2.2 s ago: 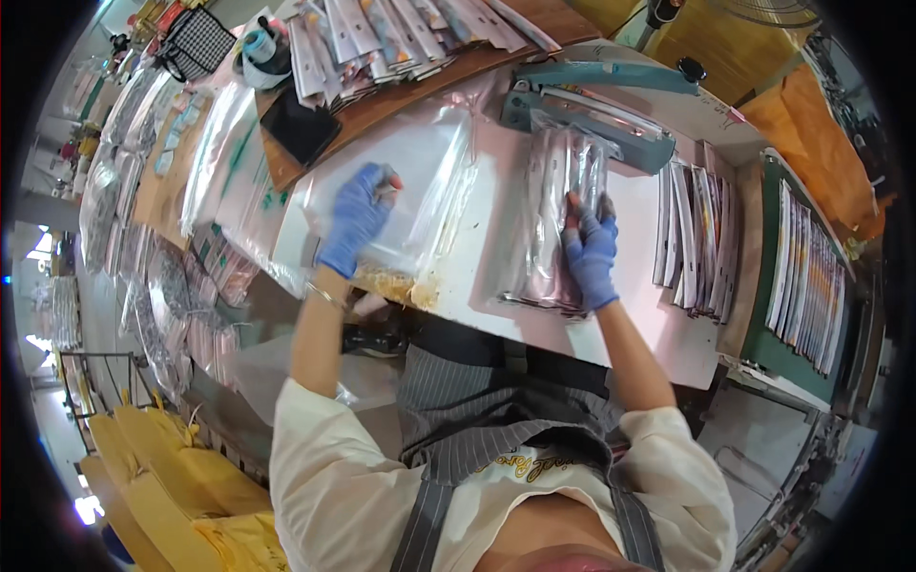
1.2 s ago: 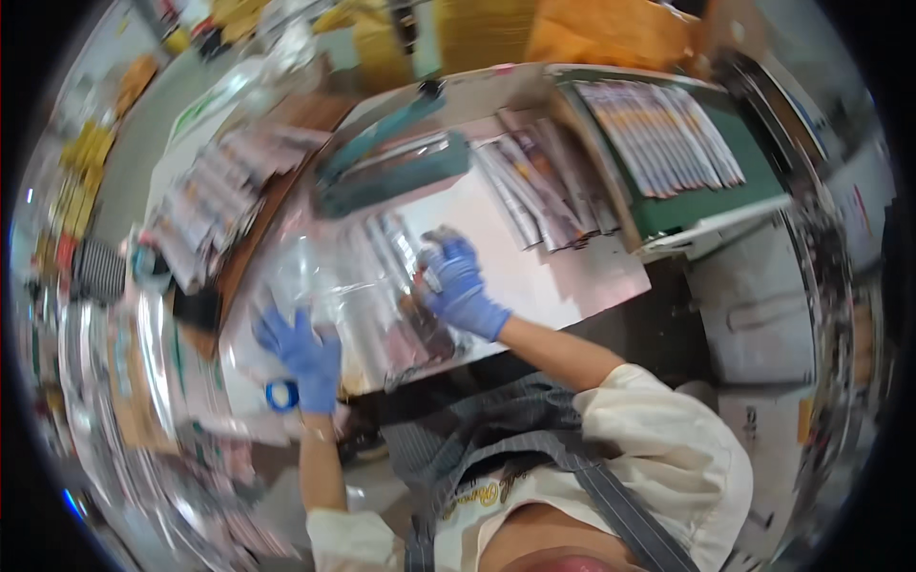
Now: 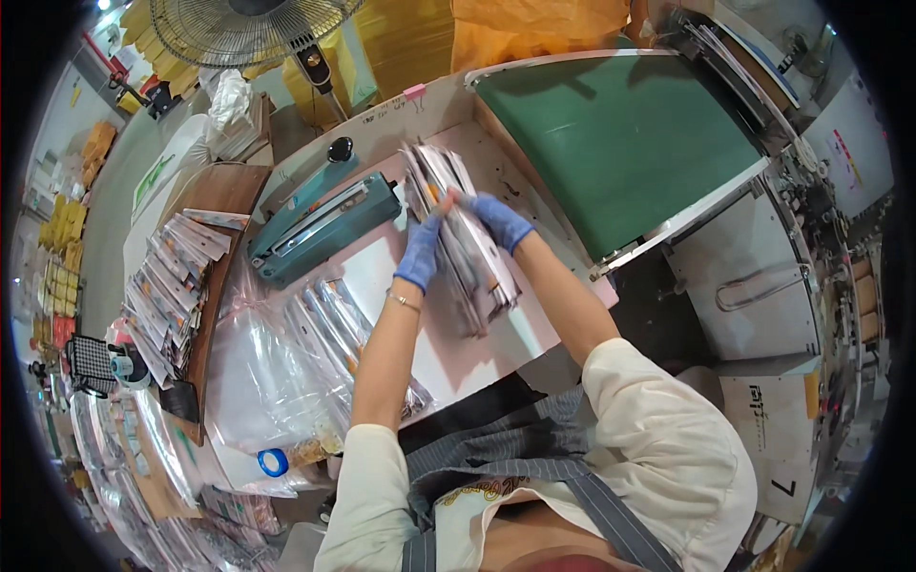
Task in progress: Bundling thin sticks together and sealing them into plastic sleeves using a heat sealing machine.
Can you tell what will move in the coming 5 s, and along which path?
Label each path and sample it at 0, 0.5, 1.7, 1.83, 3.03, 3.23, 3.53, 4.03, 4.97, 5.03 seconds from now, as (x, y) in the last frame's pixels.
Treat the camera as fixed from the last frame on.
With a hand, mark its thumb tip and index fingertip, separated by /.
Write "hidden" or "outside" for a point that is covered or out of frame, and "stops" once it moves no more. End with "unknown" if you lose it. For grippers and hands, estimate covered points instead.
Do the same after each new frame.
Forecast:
bundle of sticks in clear plastic sleeve: (348, 343) (348, 343) (348, 343) (348, 343) (348, 343) (348, 343) (348, 343) (348, 343) (346, 391) (356, 403)
bundle of thin paper-wrapped sticks: (458, 236) (425, 264) (418, 438) (426, 430) (383, 357) (380, 350) (454, 290) (370, 302) (336, 352) (344, 361)
clear plastic sleeve: (279, 365) (279, 365) (287, 408) (316, 381) (374, 337) (370, 346) (441, 279) (355, 293) (326, 354) (330, 368)
left hand: (454, 200)/(436, 193) (433, 350)/(354, 201) (354, 455)/(341, 437) (360, 421)/(377, 410) (306, 302)/(317, 304) (388, 362)/(360, 312) (434, 262)/(422, 249) (336, 291)/(301, 284) (328, 379)/(308, 363) (351, 408)/(326, 379)
right hand: (458, 193)/(465, 199) (456, 334)/(448, 177) (335, 409)/(322, 389) (357, 388)/(341, 367) (409, 289)/(398, 274) (380, 297)/(376, 277) (357, 144)/(367, 144) (366, 153)/(360, 151) (339, 331)/(344, 326) (365, 359)/(365, 355)

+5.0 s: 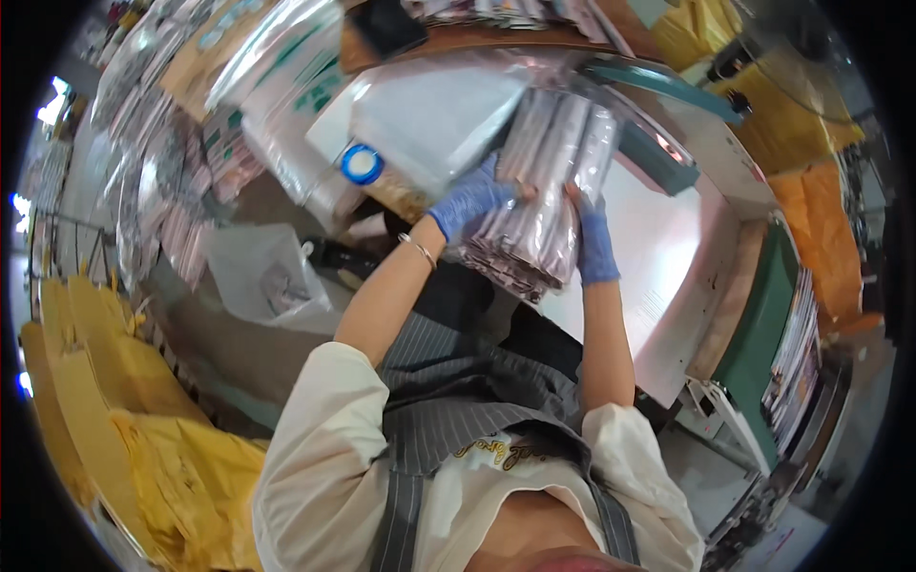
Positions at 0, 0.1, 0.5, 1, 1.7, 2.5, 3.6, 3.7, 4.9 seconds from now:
bundle of sticks in clear plastic sleeve: (518, 214) (513, 232) (290, 224) (260, 321) (307, 325) hidden hidden hidden hidden
bundle of thin paper-wrapped sticks: (547, 186) (548, 200) (335, 154) (275, 297) (315, 310) hidden hidden hidden hidden
clear plastic sleeve: (550, 179) (550, 192) (335, 154) (266, 291) (312, 310) hidden hidden hidden hidden
large translucent plastic sack: (269, 275) (269, 275) (269, 275) (269, 275) (296, 314) (280, 287) stops
bundle of thin paper-wrapped sticks: (792, 350) (792, 350) (792, 350) (792, 350) (792, 350) (792, 350) (792, 350) (792, 350) (742, 314)
left hand: (531, 192)/(517, 159) (524, 234)/(517, 187) (277, 206)/(279, 189) (227, 283)/(237, 269) (245, 326)/(237, 283) (366, 281)/(374, 257) (373, 273)/(376, 265) (371, 274)/(375, 266) (700, 276)/(703, 235)
right hand: (583, 186)/(577, 184) (575, 224)/(565, 219) (311, 250)/(350, 180) (303, 328)/(293, 289) (349, 327)/(348, 308) (388, 222)/(412, 204) (396, 228)/(405, 219) (392, 230)/(407, 217) (783, 405)/(781, 409)

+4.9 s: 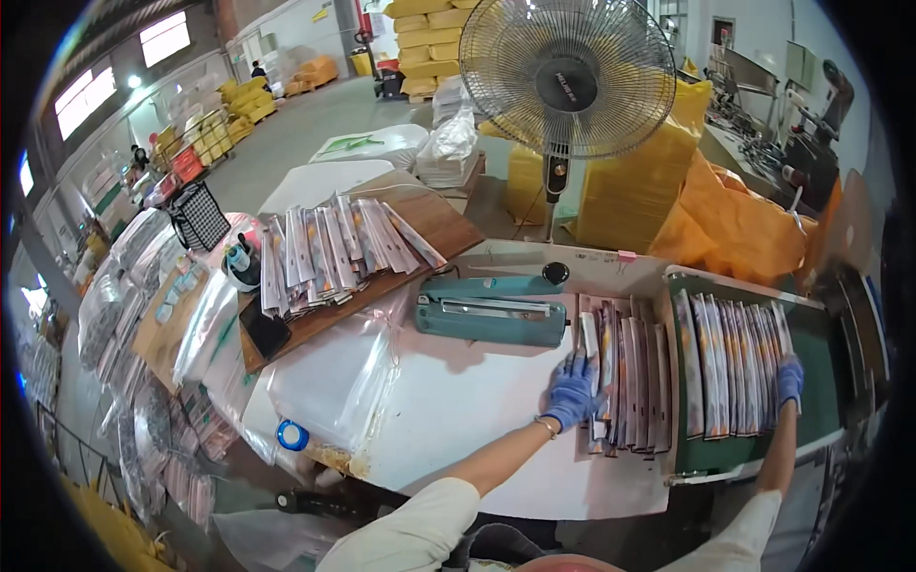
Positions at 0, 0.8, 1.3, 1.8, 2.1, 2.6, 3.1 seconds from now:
bundle of thin paper-wrapped sticks: (680, 372) (594, 399) (621, 402) (583, 523) (551, 515) (555, 485) (438, 564)
left hand: (611, 385)/(593, 351) (615, 361)/(561, 342) (552, 438)/(531, 337) (523, 489)/(511, 369) (512, 470)/(498, 380) (525, 463)/(497, 340) (457, 482)/(479, 474)
right hand: (791, 368)/(793, 371) (623, 357)/(645, 362) (566, 431)/(575, 375) (538, 508)/(584, 381) (517, 474)/(577, 375) (517, 460)/(561, 364) (464, 483)/(446, 472)

